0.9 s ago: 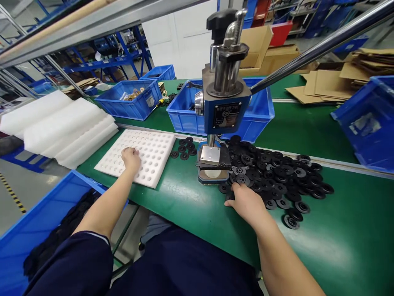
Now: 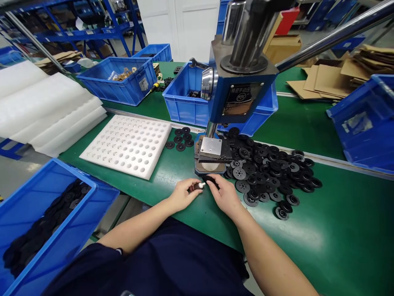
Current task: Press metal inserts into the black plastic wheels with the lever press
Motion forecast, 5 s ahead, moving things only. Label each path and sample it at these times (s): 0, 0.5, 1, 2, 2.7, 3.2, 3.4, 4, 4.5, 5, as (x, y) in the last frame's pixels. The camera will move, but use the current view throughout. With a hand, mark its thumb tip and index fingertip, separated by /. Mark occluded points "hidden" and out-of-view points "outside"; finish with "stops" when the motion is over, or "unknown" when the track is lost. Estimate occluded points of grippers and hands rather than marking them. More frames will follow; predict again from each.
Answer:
cylindrical metal insert with shaft: (200, 186) (199, 184) (191, 186) (191, 185) (189, 185) (189, 187) (190, 188) hidden hidden hidden
large black plastic wheel: (210, 179) (202, 175) (198, 181) (198, 181) (196, 181) (197, 184) (198, 183) (198, 188) stops
small black plastic wheel: hidden hidden hidden (231, 172) (214, 194) (212, 193) (212, 193) (201, 189) stops
right hand: (209, 181)/(206, 177) (208, 187)/(199, 174) (234, 173)/(229, 171) (235, 174)/(236, 169) (212, 200)/(210, 189) (211, 200)/(210, 189) (208, 198)/(213, 190) (201, 194)/(200, 182) (199, 195)/(198, 185) (197, 194)/(199, 185)

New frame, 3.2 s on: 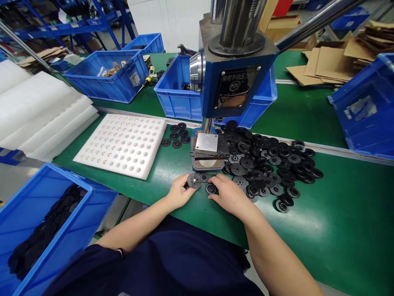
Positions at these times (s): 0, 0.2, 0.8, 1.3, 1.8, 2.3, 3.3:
small black plastic wheel: (211, 189) (211, 189) (199, 186) (198, 188) (197, 187) (198, 186) (195, 175)
right hand: (210, 197)/(209, 185) (207, 195)/(212, 186) (199, 191)/(197, 180) (197, 193)/(196, 182) (195, 192)/(197, 182) (195, 191)/(197, 181) (207, 183)/(206, 178)

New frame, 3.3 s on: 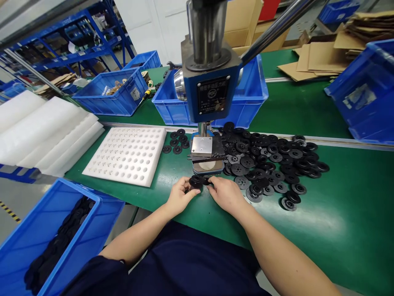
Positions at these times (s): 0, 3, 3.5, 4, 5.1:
press lever with red knob: (275, 30) hidden (311, 158) (305, 146) (272, 143)
cylindrical metal insert with shaft: (188, 188) (209, 132) stops
left hand: (200, 190)/(196, 185) (215, 139)/(215, 133) (215, 138)/(213, 136) (214, 138)/(212, 138) (218, 139)/(208, 140)

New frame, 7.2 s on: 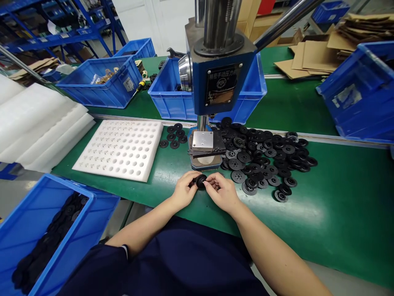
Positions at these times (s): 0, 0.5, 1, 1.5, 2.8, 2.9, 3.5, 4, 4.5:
press lever with red knob: (286, 22) (286, 22) (286, 22) (286, 22) (286, 22) (286, 22) (277, 109) (273, 144) hidden
cylindrical metal insert with shaft: (193, 183) (194, 183) (194, 181) (194, 181) (166, 159) (169, 150) (210, 126) (208, 127) (199, 131)
large black plastic wheel: (200, 182) (200, 182) (200, 179) (200, 179) (167, 165) (169, 156) hidden hidden hidden
left hand: (199, 182)/(203, 178) (197, 182)/(203, 178) (198, 181)/(202, 176) (199, 181)/(203, 178) (180, 162)/(174, 156) (182, 153)/(176, 149) (220, 133)/(211, 132) (219, 132)/(205, 139) (208, 135)/(203, 132)
right hand: (206, 182)/(207, 183) (205, 183)/(207, 184) (205, 183)/(206, 182) (204, 183)/(203, 174) (238, 177)/(241, 192) (278, 173)/(268, 190) unknown

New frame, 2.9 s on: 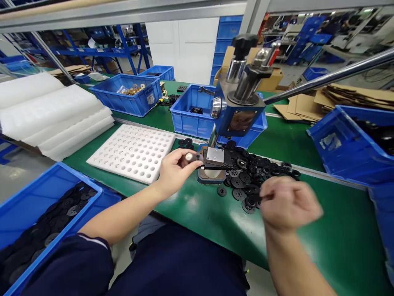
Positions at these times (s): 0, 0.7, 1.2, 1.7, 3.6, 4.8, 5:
press lever with red knob: (332, 76) (291, 139) (272, 166) outside hidden hidden hidden
cylindrical metal insert with shaft: (188, 158) (222, 145) (220, 145) (212, 148) hidden hidden hidden
cylindrical metal insert with shaft: hidden hidden hidden hidden hidden (177, 172) (201, 195)
left hand: (200, 161)/(194, 158) (229, 152)/(222, 150) (229, 151)/(216, 155) (219, 152)/(215, 149) (135, 140)/(135, 145) (188, 176)/(182, 175) (205, 199)/(202, 194)

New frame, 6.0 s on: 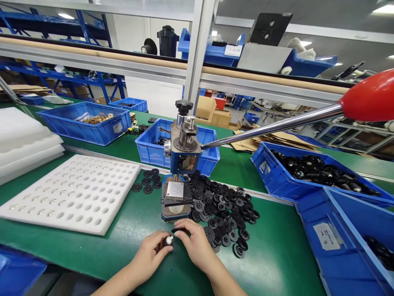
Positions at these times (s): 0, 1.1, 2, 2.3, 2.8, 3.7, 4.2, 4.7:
cylindrical metal insert with shaft: (168, 240) (162, 237) (158, 235) (157, 235) (154, 233) (156, 236) stops
large black plastic wheel: (179, 231) (167, 230) (162, 230) (163, 229) (160, 227) (163, 230) stops
small black plastic wheel: (187, 227) (187, 227) (185, 228) (188, 222) (183, 228) (179, 227) (179, 232) (179, 231)
left hand: (171, 244)/(171, 241) (166, 238)/(164, 245) (165, 234)/(165, 239) (165, 233)/(164, 237) (163, 229)/(163, 231) (165, 234)/(164, 236) stops
right hand: (177, 231)/(174, 232) (167, 252)/(162, 228) (185, 233)/(185, 225) (187, 224)/(188, 224) (183, 230)/(185, 229) (179, 230)/(177, 229) (176, 236)/(180, 229) (176, 236)/(179, 228)

